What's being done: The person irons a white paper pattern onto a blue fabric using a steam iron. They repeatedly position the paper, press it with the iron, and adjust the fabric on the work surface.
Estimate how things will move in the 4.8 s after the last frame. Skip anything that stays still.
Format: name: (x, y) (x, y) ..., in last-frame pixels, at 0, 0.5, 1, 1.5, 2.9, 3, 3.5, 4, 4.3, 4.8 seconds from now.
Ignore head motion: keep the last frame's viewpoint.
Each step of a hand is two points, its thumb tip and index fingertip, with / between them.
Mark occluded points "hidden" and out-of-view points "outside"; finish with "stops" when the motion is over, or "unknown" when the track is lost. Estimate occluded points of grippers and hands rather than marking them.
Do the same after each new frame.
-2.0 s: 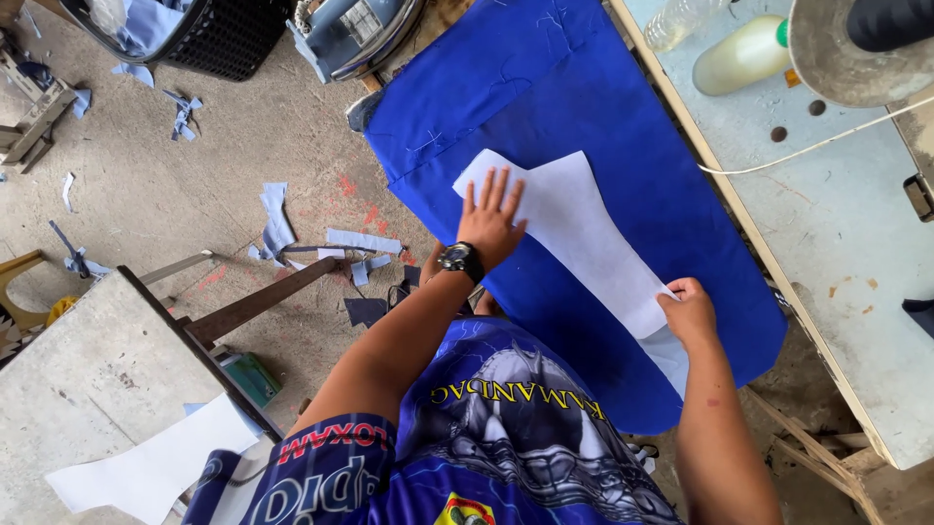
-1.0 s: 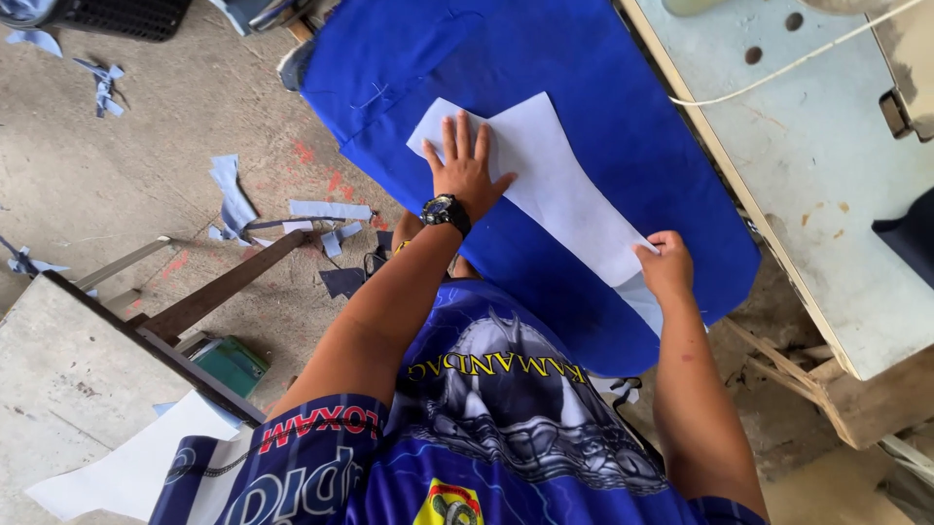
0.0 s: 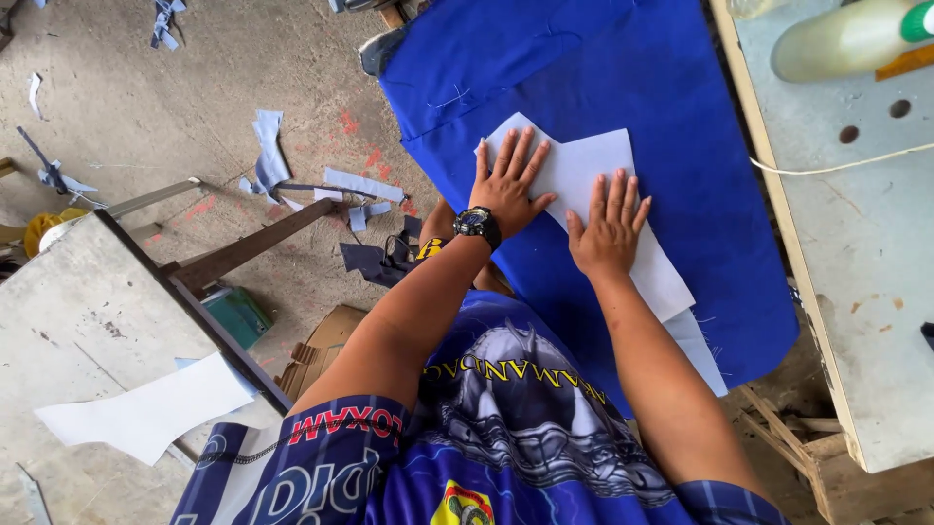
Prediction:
steam iron: (358, 4) (358, 4) hidden hidden (570, 37) (616, 130) (600, 276) (613, 225) (619, 225) (560, 210)
left hand: (556, 196)/(547, 142) (546, 187)/(535, 132) (548, 203)/(560, 162) (550, 203)/(560, 160) (547, 196)/(556, 157) (547, 200)/(557, 159) (547, 202)/(556, 160) (543, 198)/(543, 149) (529, 184)/(521, 133) (505, 169)/(488, 122)
right hand: (569, 210)/(602, 175) (569, 213)/(602, 177) (569, 214)/(604, 178) (568, 211)/(603, 176) (599, 51)/(618, 37) (630, 128)/(641, 135) (601, 254)/(623, 244) (616, 184)/(651, 166) (617, 185)/(647, 184) (549, 179)/(590, 163)

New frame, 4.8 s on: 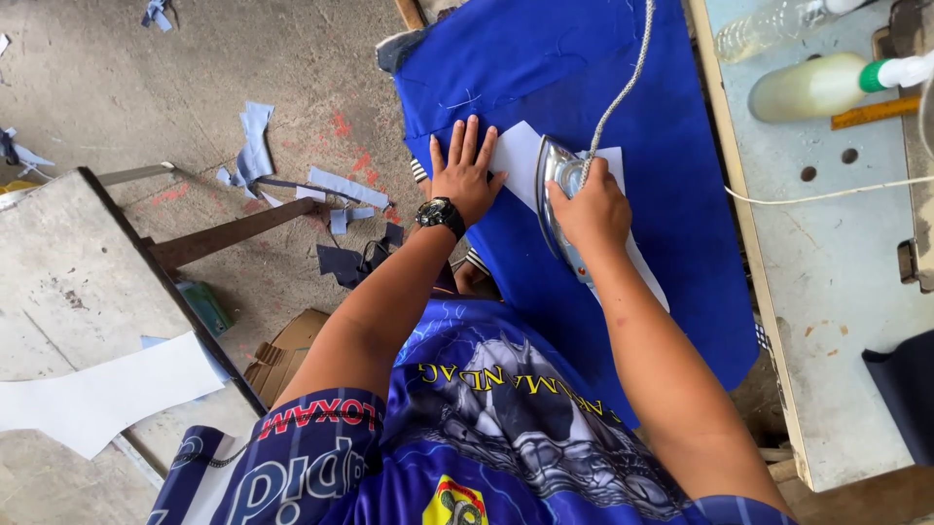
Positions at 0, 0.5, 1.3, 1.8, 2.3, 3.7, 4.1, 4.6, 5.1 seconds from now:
steam iron: (566, 207) (528, 182) (523, 189) (515, 199) (523, 197) (507, 180) (509, 198) (545, 220) (541, 218)
left hand: (506, 175)/(494, 128) (395, 183)/(364, 150) (235, 301)/(154, 277) (211, 298)/(143, 279) (221, 313)/(147, 316) (246, 348)/(172, 359) stops
right hand: (551, 184)/(588, 174) (511, 155)/(549, 141) (502, 148)/(542, 130) (491, 148)/(537, 136) (496, 146)/(543, 130) (483, 131)/(524, 119) (487, 152)/(527, 136) (528, 176)/(568, 162) (527, 164)/(555, 118)

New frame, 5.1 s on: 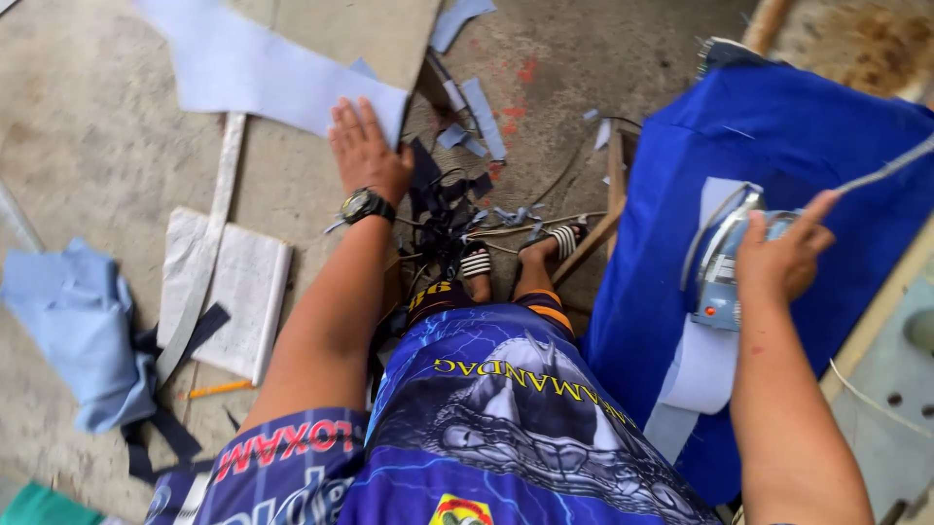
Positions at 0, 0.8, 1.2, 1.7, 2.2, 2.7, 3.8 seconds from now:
steam iron: (724, 260) (707, 262) (724, 226) (738, 310) (769, 309) (740, 307) (722, 338)
right hand: (756, 213)/(832, 197) (721, 229)/(749, 227) (742, 189)/(770, 182) (764, 276)/(789, 277) (805, 275)/(831, 278) (766, 272)/(791, 272) (749, 305)/(774, 307)

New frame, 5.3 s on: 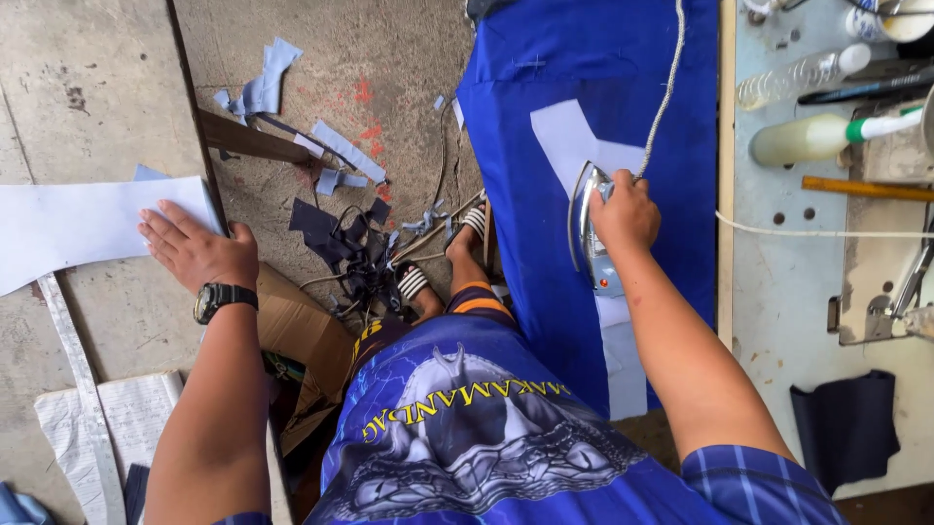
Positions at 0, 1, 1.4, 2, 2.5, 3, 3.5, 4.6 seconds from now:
steam iron: (595, 229) (617, 300) (594, 233) (565, 155) (561, 158) (608, 265) (619, 328) (622, 297)
left hand: (234, 227)/(158, 202) (235, 230)/(160, 206) (233, 228)/(157, 203) (232, 230)/(156, 203) (229, 230)/(157, 202) (231, 226)/(156, 202) (233, 230)/(156, 205) (606, 329)/(613, 309)
right hand: (596, 190)/(615, 182) (623, 265)/(643, 260) (597, 198)/(617, 191) (564, 112)/(583, 107) (557, 115)/(577, 110) (611, 226)/(631, 219) (628, 298)/(647, 292) (630, 253)/(649, 256)

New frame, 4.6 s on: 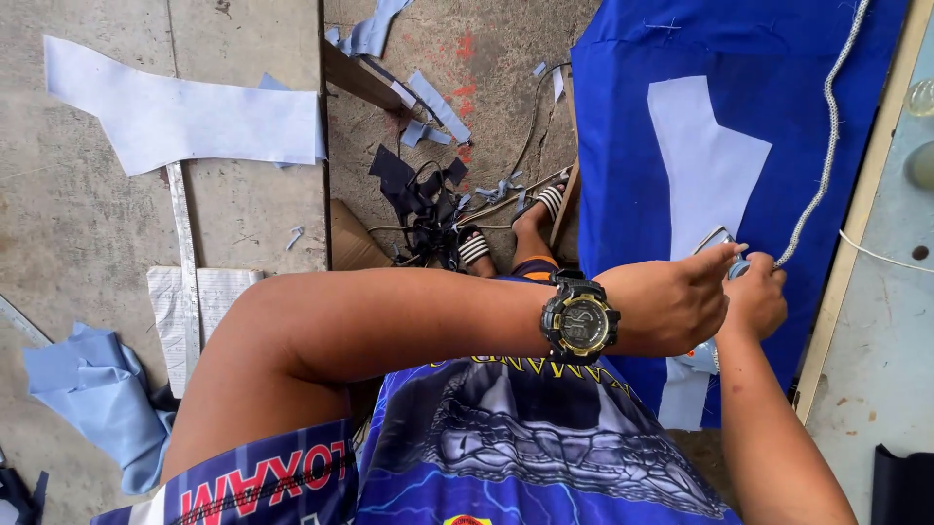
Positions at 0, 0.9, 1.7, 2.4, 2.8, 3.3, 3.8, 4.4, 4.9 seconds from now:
steam iron: (708, 299) (740, 219) (723, 186) (725, 199) (740, 176) (728, 157) (681, 140) (675, 154) (668, 118)
left hand: (701, 316)/(712, 298) (348, 152)/(287, 103) (344, 141)/(285, 99) (343, 140)/(284, 98) (344, 138)/(284, 97) (344, 141)/(285, 98) stops
right hand: (730, 254)/(751, 262) (764, 174)/(788, 174) (721, 162)/(743, 151) (722, 173)/(746, 164) (740, 142)/(767, 133) (730, 109)/(758, 102) (687, 95)/(715, 89) (682, 106)/(711, 104) (670, 76)/(694, 73)

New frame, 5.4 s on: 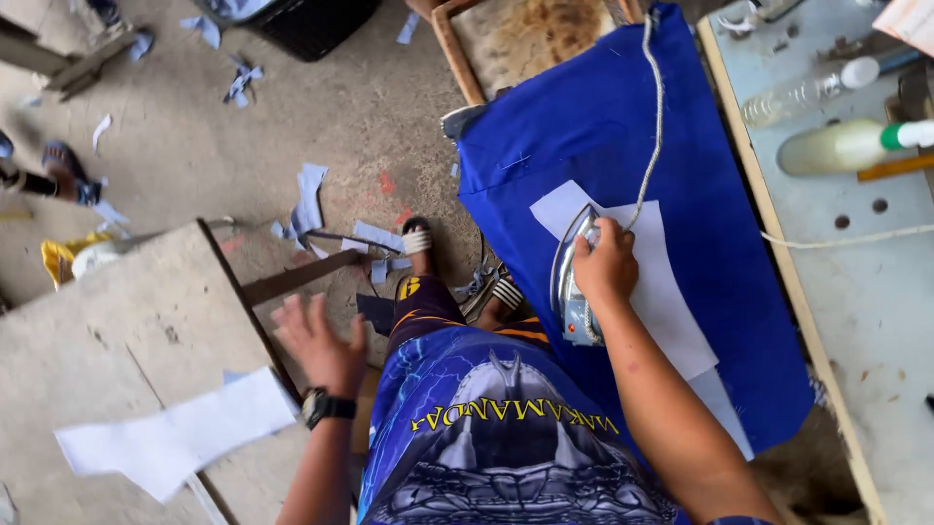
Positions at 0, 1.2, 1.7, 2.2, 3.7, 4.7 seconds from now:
steam iron: (578, 277) (544, 215) (531, 231) (544, 259) (683, 397) (664, 392)
white paper pattern piece: (647, 271) (647, 271) (647, 271) (647, 271) (654, 276) (672, 276)
left hand: (361, 320)/(318, 296) (371, 194)/(358, 191) (366, 199)/(353, 197) (375, 199)/(361, 197) (558, 214)/(555, 210) (556, 221)/(552, 224)
right hand: (580, 239)/(597, 224) (576, 184)/(593, 190) (559, 205)/(574, 210) (572, 228)/(590, 231) (717, 377)/(732, 384) (682, 369)/(699, 370)

